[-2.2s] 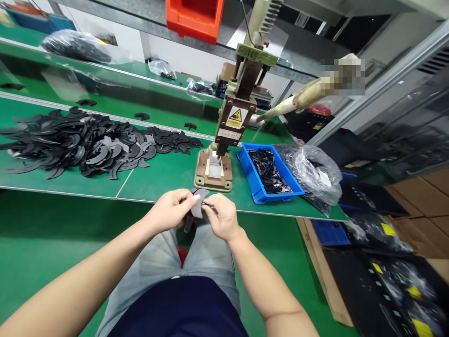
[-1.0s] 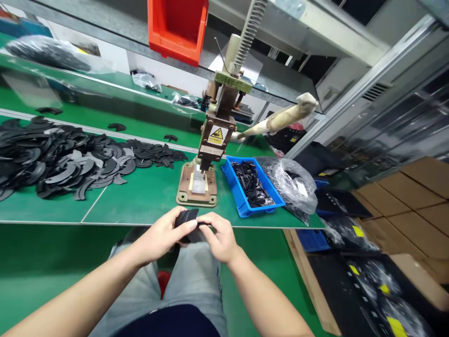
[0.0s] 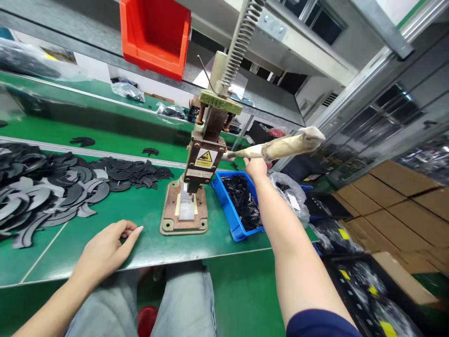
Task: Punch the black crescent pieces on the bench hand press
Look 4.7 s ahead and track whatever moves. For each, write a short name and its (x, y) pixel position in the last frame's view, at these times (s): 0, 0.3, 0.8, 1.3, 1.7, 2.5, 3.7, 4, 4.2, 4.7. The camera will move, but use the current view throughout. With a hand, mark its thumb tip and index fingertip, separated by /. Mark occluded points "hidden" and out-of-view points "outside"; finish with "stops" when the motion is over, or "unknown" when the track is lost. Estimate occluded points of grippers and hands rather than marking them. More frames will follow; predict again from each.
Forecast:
cream press lever handle: (277, 149) (277, 149) (277, 149) (277, 149) (277, 149) (277, 149) (236, 194) stops
black crescent assembly: (219, 201) (226, 189) (235, 173) (235, 173) (235, 173) (235, 173) hidden hidden hidden hidden
small black plastic clip: hidden hidden hidden (246, 219) (187, 313) (182, 329) (184, 204) stops
left hand: (141, 230)/(135, 233) (143, 232)/(137, 234) (143, 232)/(135, 235) (140, 235)/(134, 236) (175, 296)/(178, 275) (182, 305)/(172, 301) (181, 199)/(184, 197) (153, 208)/(155, 202) (72, 218)/(64, 212) (79, 235)/(72, 223)
right hand: (245, 159)/(245, 158) (236, 195)/(239, 192) (237, 203)/(239, 198) (240, 213)/(236, 207) (194, 278)/(195, 275) (178, 297)/(179, 291) (231, 223)/(234, 233) (230, 218)/(232, 226) stops

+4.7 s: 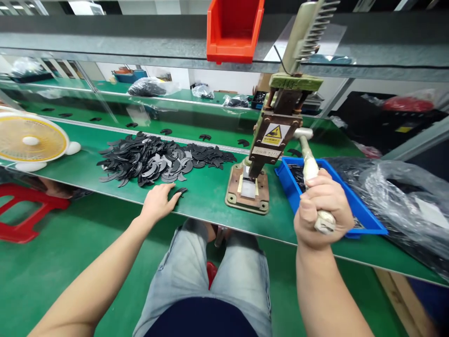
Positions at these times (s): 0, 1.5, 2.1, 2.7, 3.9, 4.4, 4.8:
black crescent piece: (178, 192) (254, 182) (260, 182) (255, 178) stops
black crescent piece: hidden hidden hidden hidden (218, 173) (222, 179) (223, 183)
left hand: (180, 194)/(176, 186) (246, 175)/(239, 180) (255, 180)/(250, 178) (203, 174)/(202, 171) (215, 177)/(211, 172) (221, 183)/(219, 176) (223, 191)/(221, 181)

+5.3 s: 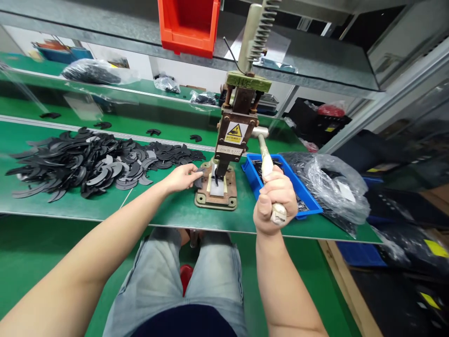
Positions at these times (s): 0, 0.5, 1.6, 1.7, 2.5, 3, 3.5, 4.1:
cream press lever handle: (267, 166) (267, 165) (315, 107) (313, 111) stops
black crescent piece: (216, 178) (216, 178) (213, 176) (210, 177) (194, 253) (193, 245) (200, 256) (257, 167)
black crescent piece: (201, 171) (207, 176) (206, 180) (204, 181) (195, 230) (198, 228) (203, 240) (255, 169)
left hand: (204, 175)/(197, 177) (212, 173)/(205, 177) (215, 175)/(205, 178) (213, 176)/(202, 180) (205, 224)/(194, 229) (203, 231)/(188, 236) (208, 234)/(206, 228) (194, 205)/(188, 210)
right hand: (263, 195)/(264, 202) (263, 196)/(264, 201) (329, 133)/(337, 106) (302, 151)/(308, 134) (202, 229)/(205, 230) (207, 236)/(204, 232) (212, 244)/(209, 237) (263, 163)/(261, 166)

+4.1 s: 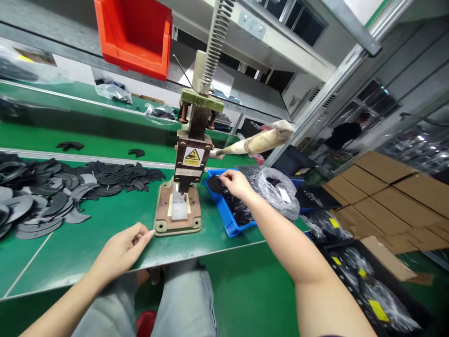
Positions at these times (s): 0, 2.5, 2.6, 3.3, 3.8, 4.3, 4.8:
cream press lever handle: (256, 143) (256, 143) (256, 143) (256, 143) (241, 167) (220, 186) (221, 185)
black crescent piece: (215, 184) (208, 168) (208, 168) (208, 168) (208, 168) hidden hidden
black crescent piece: (214, 184) (208, 168) (208, 168) (208, 168) (208, 168) hidden hidden
small black plastic clip: hidden (159, 283) (160, 283) (167, 202) (176, 198) stops
left hand: (151, 234)/(143, 241) (159, 285)/(165, 273) (159, 285)/(165, 274) (162, 203)/(164, 200) (170, 200)/(177, 199) (148, 205)/(152, 199) (111, 236)/(111, 225)
right hand: (221, 178)/(220, 180) (168, 263)/(168, 272) unknown

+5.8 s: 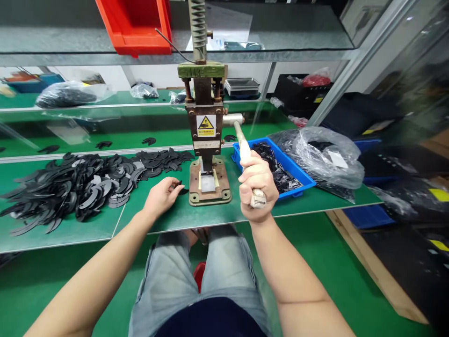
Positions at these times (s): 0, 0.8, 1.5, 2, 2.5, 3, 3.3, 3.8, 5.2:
cream press lever handle: (246, 153) (244, 153) (244, 148) (242, 148) (242, 149) (244, 151) (244, 151) (243, 150) (271, 67)
black crescent piece: (180, 190) (201, 176) (199, 170) (201, 172) stops
black crescent piece: hidden hidden hidden hidden (138, 201) (153, 190) (179, 173) (185, 165) (196, 178)
left hand: (182, 185)/(178, 184) (208, 170)/(200, 173) (192, 172)/(191, 176) (139, 207)/(135, 199) (140, 205)/(138, 195) (162, 190)/(152, 194) (186, 176)/(177, 174) (195, 163)/(187, 168) (203, 171)/(193, 176)
right hand: (241, 183)/(243, 188) (239, 185)/(243, 188) (240, 180)/(244, 183) (239, 181)/(244, 183) (241, 180)/(244, 184) (244, 181)/(244, 186) (244, 183)/(244, 186) (244, 185)/(244, 187) (287, 87)/(281, 52)

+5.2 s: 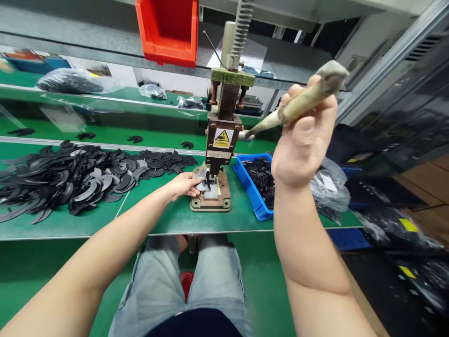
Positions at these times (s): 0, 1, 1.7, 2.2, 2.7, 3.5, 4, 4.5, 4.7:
cream press lever handle: (295, 108) (289, 117) stops
black crescent piece: (208, 181) (200, 227) (203, 236) (215, 223) hidden hidden (249, 153) stops
black crescent piece: (201, 184) (187, 235) (197, 239) (213, 224) hidden hidden (249, 153) stops
small black plastic clip: hidden hidden hidden hidden hidden hidden (274, 181) (216, 234) (208, 243)
left hand: (208, 179)/(197, 183) (199, 222)/(188, 225) (205, 227)/(192, 234) (197, 212)/(194, 217) (189, 213)/(185, 219) (189, 215)/(185, 219) (188, 215)/(183, 219) (200, 241)/(201, 227) (202, 251)/(208, 240)
right hand: (309, 128)/(305, 99) (203, 229)/(202, 226) (207, 239)/(203, 236) (225, 216)/(220, 215) (252, 141)/(256, 137) (257, 193)/(260, 188) (273, 182)/(269, 181) (219, 239)/(214, 221) (210, 248)/(205, 228)

